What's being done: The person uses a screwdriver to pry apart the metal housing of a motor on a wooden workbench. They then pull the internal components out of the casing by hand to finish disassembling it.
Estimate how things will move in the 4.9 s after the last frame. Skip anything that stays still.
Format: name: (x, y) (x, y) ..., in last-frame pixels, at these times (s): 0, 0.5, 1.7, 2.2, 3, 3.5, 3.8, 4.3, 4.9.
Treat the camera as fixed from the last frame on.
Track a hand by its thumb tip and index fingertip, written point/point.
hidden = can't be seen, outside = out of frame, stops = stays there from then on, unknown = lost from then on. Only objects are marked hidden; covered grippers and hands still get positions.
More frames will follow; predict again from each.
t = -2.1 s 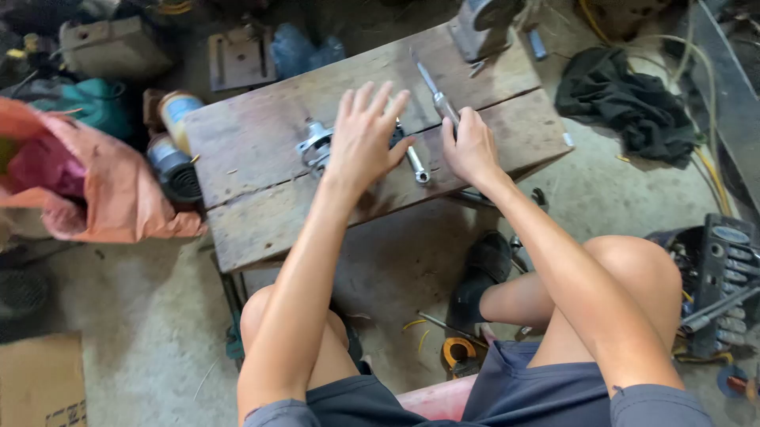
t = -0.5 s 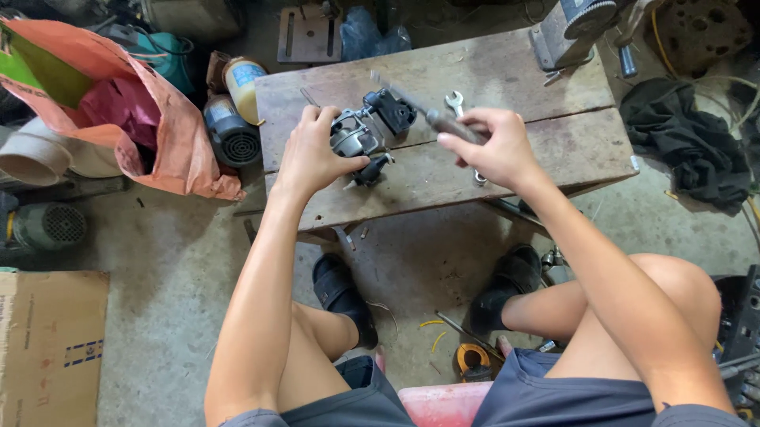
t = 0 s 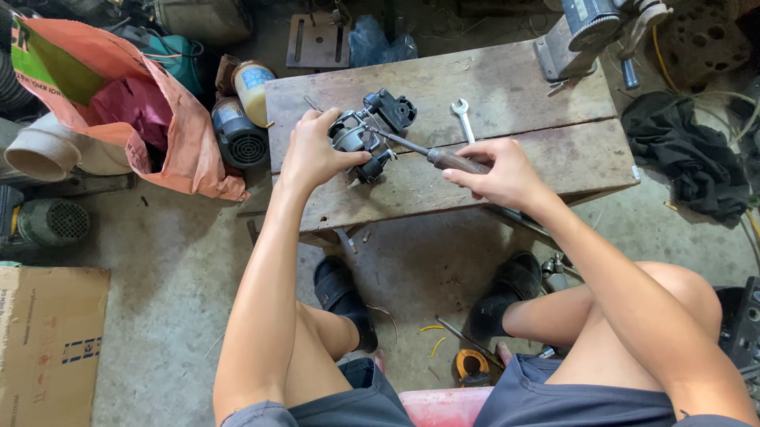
screwdriver with brown handle: (433, 155) (430, 155) (430, 158) (428, 159) (422, 162) stops
right hand: (447, 175)/(449, 164) (443, 173)/(443, 166) (442, 175)/(442, 172) (442, 177)/(442, 172) (430, 183)/(448, 171) (427, 181)/(432, 184) (428, 186)/(444, 179) (431, 192)/(453, 175) (429, 192)/(445, 174)

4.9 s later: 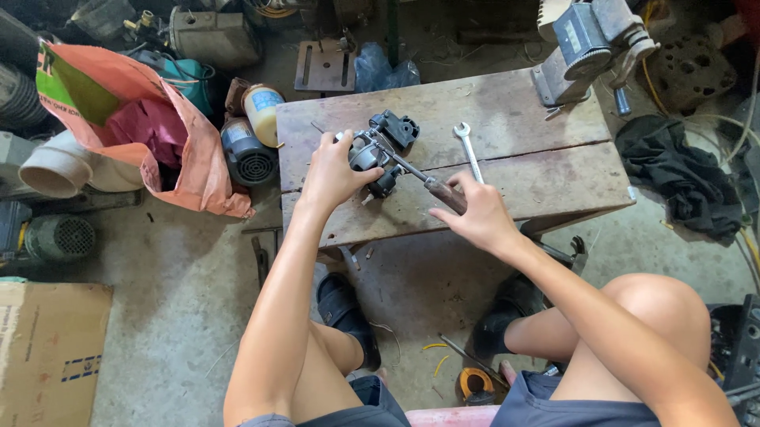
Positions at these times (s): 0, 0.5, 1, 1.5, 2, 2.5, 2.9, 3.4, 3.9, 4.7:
right hand: (436, 207)/(452, 190) (430, 204)/(442, 214) (440, 195)/(455, 206) (437, 192)/(448, 201) (436, 194)/(442, 201) (434, 197)/(438, 209) (427, 207)/(441, 198) (427, 198)/(424, 208) (426, 196)/(424, 209) (424, 216)/(441, 197)

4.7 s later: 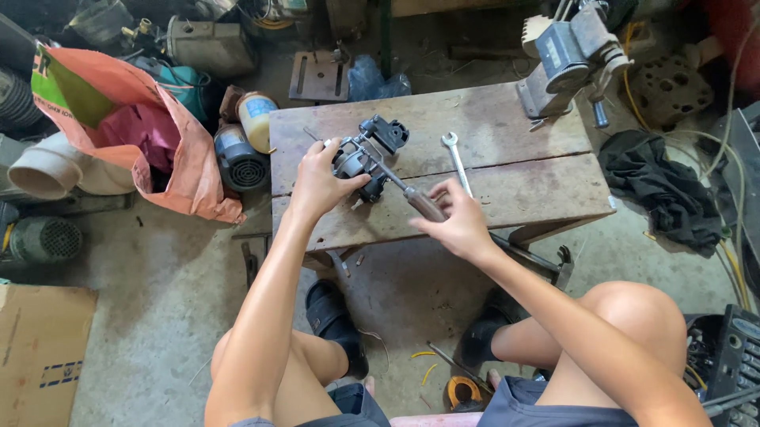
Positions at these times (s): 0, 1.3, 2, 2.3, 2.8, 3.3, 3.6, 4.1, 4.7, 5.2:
right hand: (415, 219)/(432, 201) (424, 205)/(441, 189) (424, 213)/(435, 187) (422, 203)/(430, 196) (418, 216)/(436, 197) (424, 197)/(419, 222) (419, 212)/(438, 197) (427, 201)/(414, 227) (419, 210)/(426, 211) (411, 227)/(421, 216)

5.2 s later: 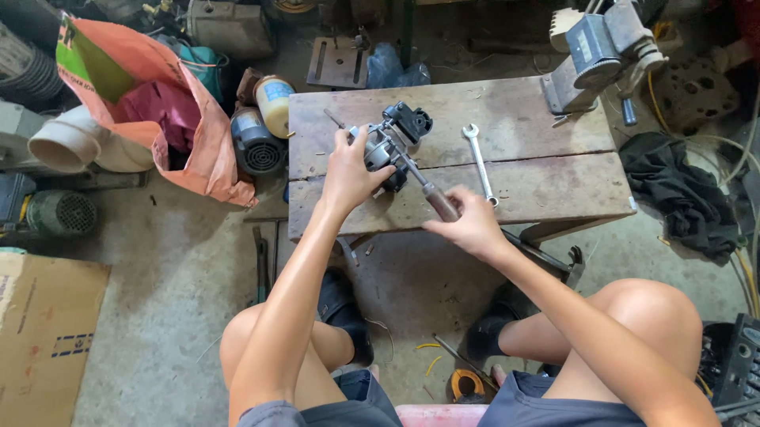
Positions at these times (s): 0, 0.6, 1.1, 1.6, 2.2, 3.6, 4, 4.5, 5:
screwdriver with brown handle: (429, 189) (429, 186) (433, 183) (430, 181) (432, 180) (437, 182) (451, 166) (442, 174) (440, 184)
right hand: (428, 220)/(438, 209) (434, 200)/(444, 209) (437, 208)/(454, 193) (435, 199)/(446, 204) (438, 203)/(448, 180) (444, 209)/(459, 176) (464, 187)/(475, 168) (454, 196)/(464, 175) (449, 194)/(446, 209)

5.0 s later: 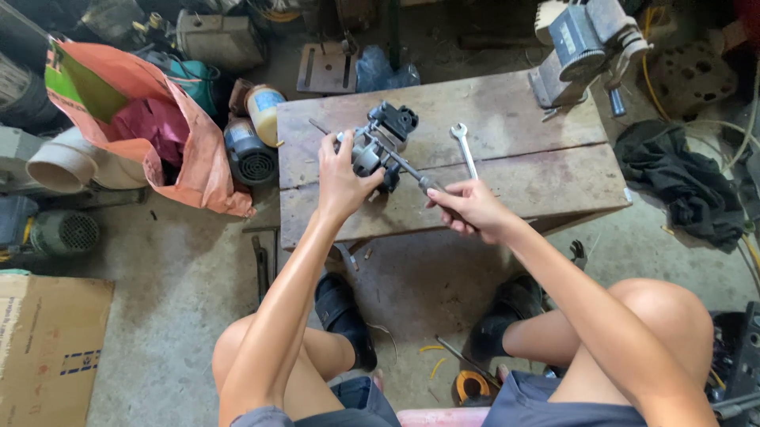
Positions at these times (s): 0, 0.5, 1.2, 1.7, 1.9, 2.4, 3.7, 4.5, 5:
screwdriver with brown handle: (424, 183) (422, 177) (425, 168) (426, 174) (423, 175) (420, 180) (438, 165) (442, 178) (434, 181)
left hand: (381, 171)/(350, 129) (377, 167)/(351, 128) (388, 157)/(352, 130) (391, 164)/(364, 127) (386, 162)/(362, 127) (385, 163)/(361, 130) (395, 166)/(370, 133) stops
right hand: (434, 192)/(432, 208) (430, 201)/(441, 182) (433, 192)/(448, 179) (434, 197)/(447, 185) (439, 196)/(445, 175) (431, 202)/(438, 186) (466, 186)/(465, 159) (452, 188)/(468, 200) (449, 184)/(449, 211)

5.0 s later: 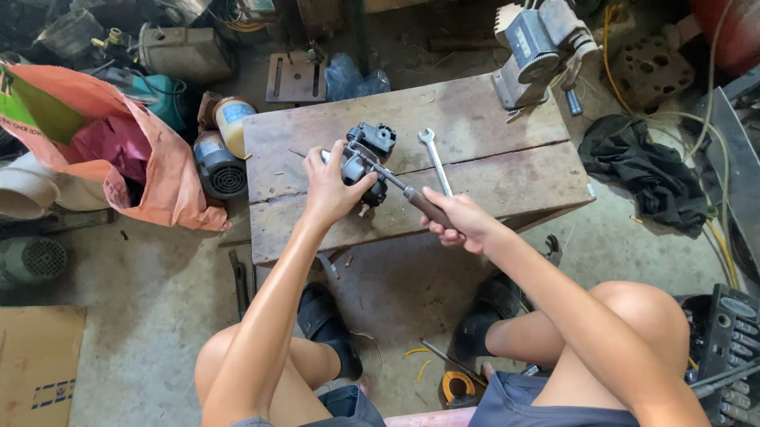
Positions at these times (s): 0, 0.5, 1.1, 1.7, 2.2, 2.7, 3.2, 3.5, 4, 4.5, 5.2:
screwdriver with brown handle: (410, 192) (415, 189) (410, 195) (399, 204) (414, 197) (417, 193) (417, 200) (414, 196) (410, 203) (409, 205) (415, 200)
left hand: (374, 180)/(345, 144) (374, 183)/(345, 146) (372, 183)/(348, 145) (366, 185)/(345, 144) (367, 191)/(334, 125) (373, 181)/(345, 150) stops
right hand: (424, 194)/(426, 221) (433, 209)/(439, 193) (418, 216)/(436, 214) (412, 200)/(411, 234) (423, 217)/(437, 206) (427, 211)/(434, 192) (421, 216)/(431, 202) (420, 214)/(435, 207) (413, 214)/(433, 225) (421, 202)/(419, 231) (424, 215)/(442, 210)

